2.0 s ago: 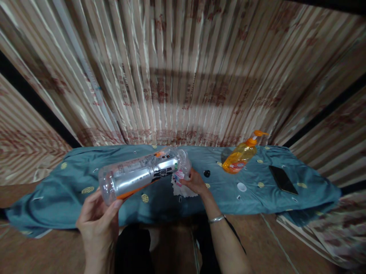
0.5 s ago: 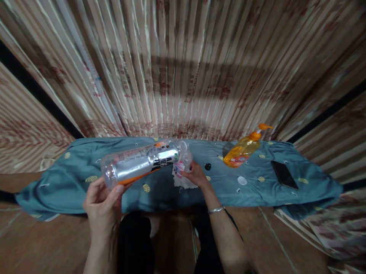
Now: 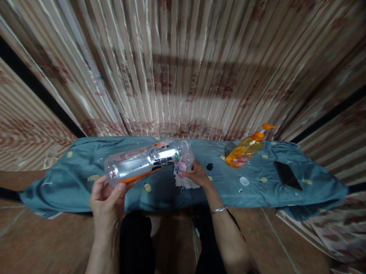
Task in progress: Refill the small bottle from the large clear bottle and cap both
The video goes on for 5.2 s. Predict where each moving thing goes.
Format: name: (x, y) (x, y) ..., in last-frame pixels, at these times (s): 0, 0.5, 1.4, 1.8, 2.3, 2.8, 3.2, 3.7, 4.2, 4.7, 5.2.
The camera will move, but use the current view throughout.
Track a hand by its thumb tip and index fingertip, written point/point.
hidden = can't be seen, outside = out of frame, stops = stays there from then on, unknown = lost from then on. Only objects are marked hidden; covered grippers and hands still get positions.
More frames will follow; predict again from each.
left hand: (126, 180)/(113, 175) (125, 181)/(113, 174) (123, 183)/(107, 172) (124, 182)/(106, 173) (126, 182)/(105, 173) (126, 183)/(107, 176) stops

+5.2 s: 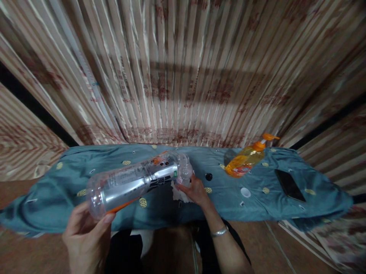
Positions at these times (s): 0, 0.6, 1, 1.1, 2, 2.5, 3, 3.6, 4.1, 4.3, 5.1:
left hand: (117, 208)/(96, 201) (116, 208)/(100, 200) (113, 211)/(97, 195) (113, 211)/(98, 194) (108, 212)/(98, 196) (106, 211)/(99, 197) (107, 207)/(99, 194) (106, 206)/(96, 195) (111, 204)/(98, 194) (111, 203)/(101, 194) (110, 207)/(97, 197)

